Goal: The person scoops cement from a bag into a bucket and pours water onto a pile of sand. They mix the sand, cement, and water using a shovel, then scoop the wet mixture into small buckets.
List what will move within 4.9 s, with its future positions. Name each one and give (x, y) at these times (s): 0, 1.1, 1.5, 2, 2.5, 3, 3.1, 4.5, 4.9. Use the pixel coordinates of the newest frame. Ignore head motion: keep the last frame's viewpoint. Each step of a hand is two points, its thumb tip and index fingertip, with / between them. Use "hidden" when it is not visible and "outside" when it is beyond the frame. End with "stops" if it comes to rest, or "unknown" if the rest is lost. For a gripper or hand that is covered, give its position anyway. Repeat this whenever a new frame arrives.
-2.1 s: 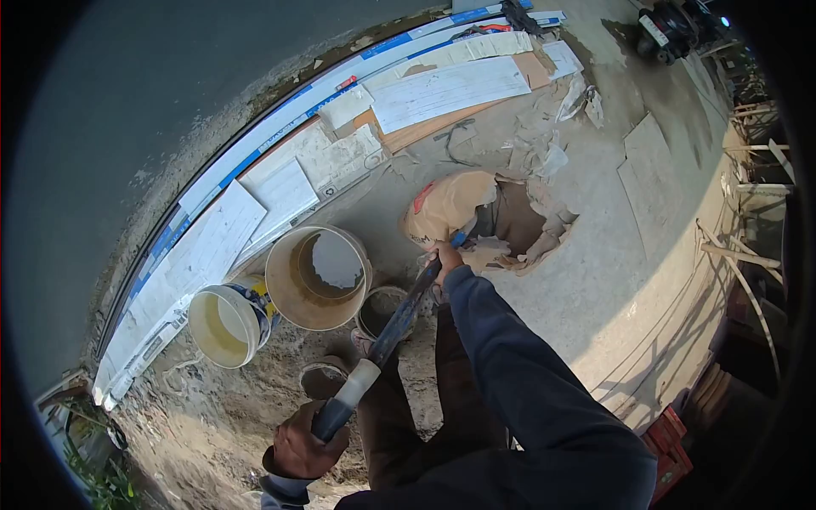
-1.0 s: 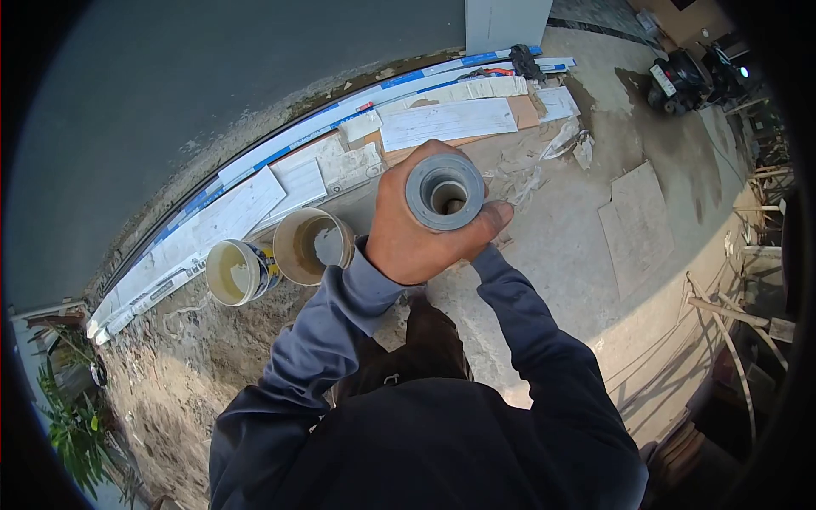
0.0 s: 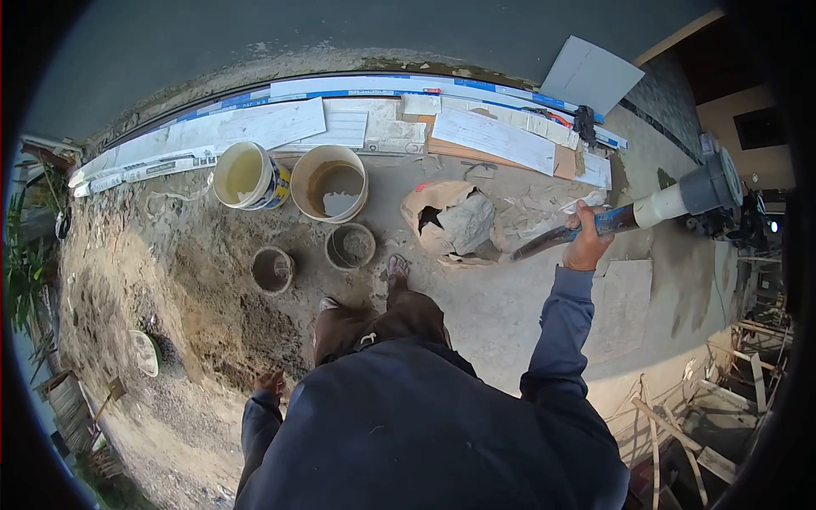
long-handled hoe with blue and white handle: (571, 231) (275, 402) (190, 416) (213, 433) (238, 433) (231, 402) (227, 401) (206, 391) (229, 395)
left hand: (282, 372)/(283, 376) (334, 474)/(341, 474) (318, 488)/(324, 485) (243, 487)/(246, 477) (274, 462)/(274, 460) (281, 428)/(281, 430) (277, 424)/(278, 426) (230, 402)/(233, 404) (259, 415)/(266, 415)
right hand: (581, 202)/(584, 214) (216, 389)/(225, 388) (180, 415)/(181, 413) (214, 434)/(211, 431) (251, 432)/(248, 438) (233, 407)/(233, 404) (226, 406)/(226, 402) (204, 385)/(201, 376) (231, 397)/(230, 393)

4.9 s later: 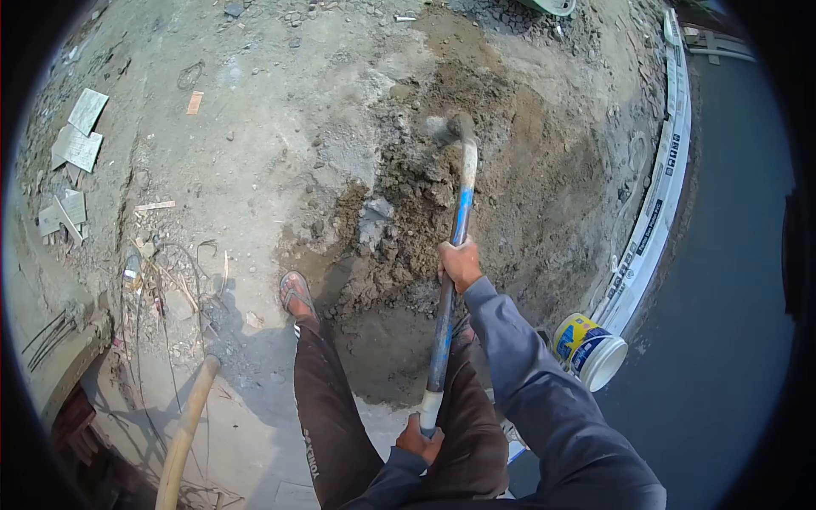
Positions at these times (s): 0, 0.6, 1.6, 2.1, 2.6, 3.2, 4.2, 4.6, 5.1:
long-handled hoe with blue and white handle: (454, 255) (427, 264) (451, 277) (426, 251) (390, 250) (480, 365) (457, 348) (459, 350) (435, 405)
left hand: (440, 432)/(423, 421) (466, 436)/(455, 431) (506, 461)/(497, 450) (521, 413)/(512, 407) (513, 401)/(506, 397) outside (389, 453)/(382, 443) (401, 473)/(392, 464) outside/(382, 508)
right hand: (440, 244)/(448, 242) (414, 263)/(425, 255) (432, 292)/(443, 283) (414, 255)/(423, 246) (376, 255)/(387, 240) (465, 363)/(475, 354) (457, 325)/(464, 326) (448, 349)/(455, 343) (426, 401)/(432, 396)

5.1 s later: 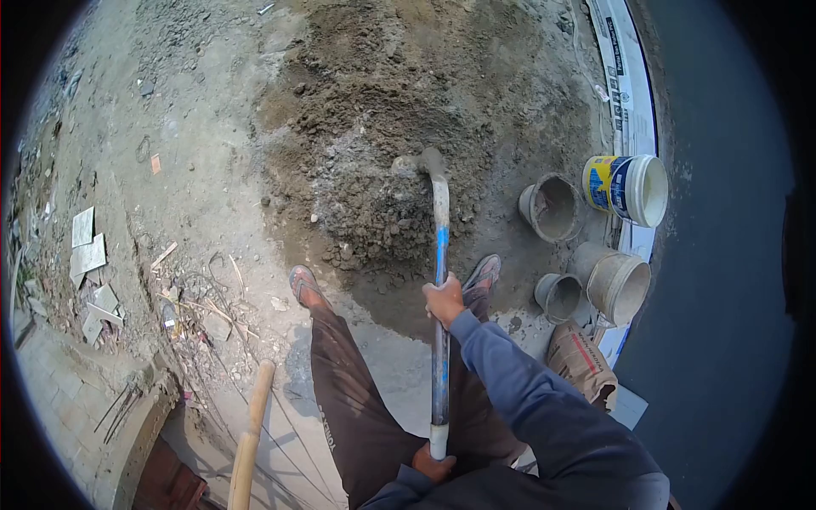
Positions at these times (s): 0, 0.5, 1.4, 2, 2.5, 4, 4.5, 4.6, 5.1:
long-handled hoe with blue and white handle: (441, 280) (423, 276) (427, 275) (415, 248) (407, 227) (407, 227) (383, 232) (402, 243) (486, 292)
cement-stained orange-brown pail with wire handle: (549, 207) (549, 207) (549, 207) (569, 228) (585, 247) (595, 280) (621, 295) (631, 300) (598, 281)
left hand: (453, 451)/(443, 442) (430, 433)/(421, 427) (432, 430)/(422, 422) unknown
right hand: (425, 279)/(435, 273) (414, 275)/(423, 273) (414, 261)/(420, 270) unknown

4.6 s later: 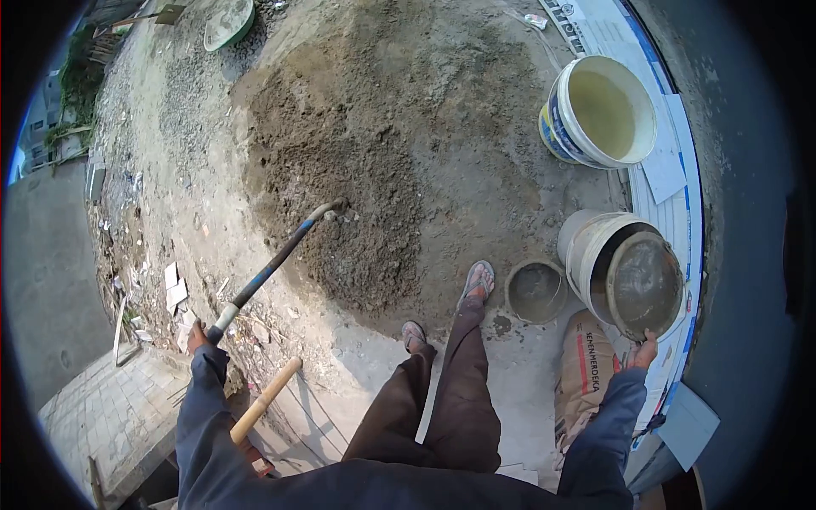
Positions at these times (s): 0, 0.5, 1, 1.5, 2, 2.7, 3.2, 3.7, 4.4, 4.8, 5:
long-handled hoe with blue and white handle: (275, 261) (236, 288) (213, 311) (213, 312) (222, 301) (274, 260) (281, 259) (279, 264) (237, 300) (224, 301) (236, 282)
cement-stained orange-brown pail with wire handle: (643, 283) (510, 289) (322, 239) (230, 181) (318, 157) (664, 298) (612, 259) (626, 269) (449, 258) (315, 153) (370, 143)
right hand: (647, 329)/(648, 325) (550, 326)/(566, 309) (327, 250)/(332, 232) (221, 205)/(213, 194) (323, 165)/(343, 139) (677, 329)/(688, 330) (618, 264)/(627, 265) (643, 290)/(652, 289) (474, 280)/(490, 259) (312, 184)/(307, 170) (389, 150)/(408, 137)

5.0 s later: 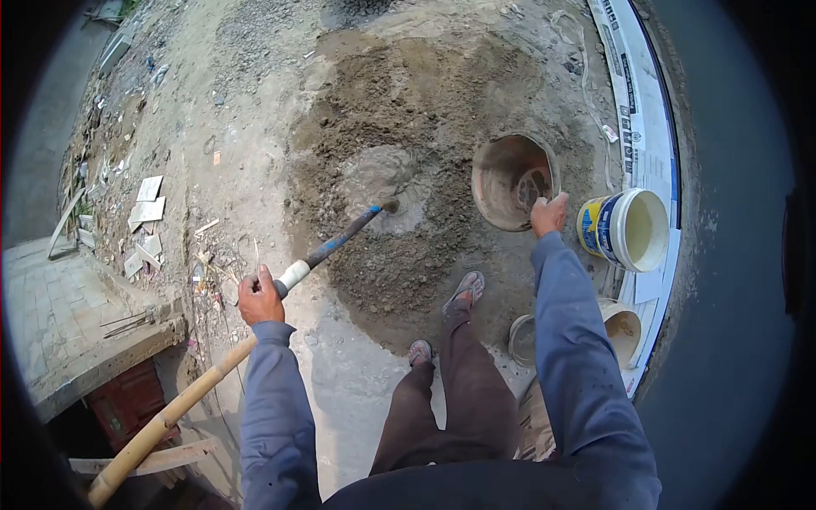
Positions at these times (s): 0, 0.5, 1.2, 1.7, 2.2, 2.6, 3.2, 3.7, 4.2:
long-handled hoe with blue and white handle: (337, 242) (356, 233) (339, 264) (365, 183) (363, 188) (370, 233) (353, 209) (398, 175) (395, 184)
cement-stained orange-brown pail with wire handle: (515, 182) (525, 228) (498, 225) stops
left hand: (264, 268)/(263, 279) (253, 299)/(261, 307) (282, 371)/(275, 355) (337, 314)/(331, 313) (321, 327)/(326, 322) (341, 359)/(335, 355) (341, 333)/(336, 329) (351, 300)/(344, 295) (353, 316)/(346, 310)
right hand: (541, 201)/(555, 199) (524, 258)/(524, 260) (341, 252)/(352, 259) (362, 165)/(374, 165) (358, 186)/(369, 187) (369, 222)/(382, 223) (353, 201)/(365, 199) (405, 159)/(416, 162) (389, 165)/(398, 166)

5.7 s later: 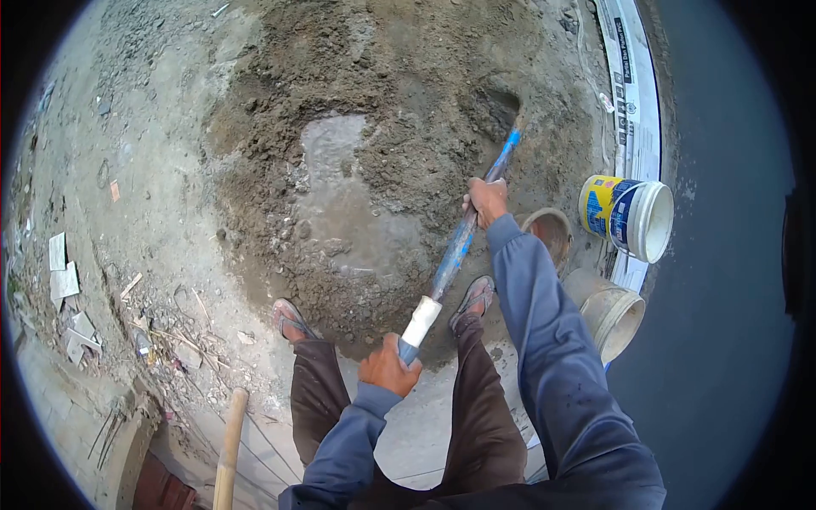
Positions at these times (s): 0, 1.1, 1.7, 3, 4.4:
long-handled hoe with blue and white handle: (474, 214) (356, 155) (421, 195) (364, 267) (339, 322)
left hand: (414, 360)/(395, 346) (406, 320)/(389, 312) (416, 368)/(399, 358) (462, 451)/(446, 439) (497, 461)/(486, 445)
right hand: (472, 180)/(480, 184) (340, 129)/(355, 122) (408, 173)/(421, 170) (352, 288)/(364, 273) (341, 332)/(349, 310)

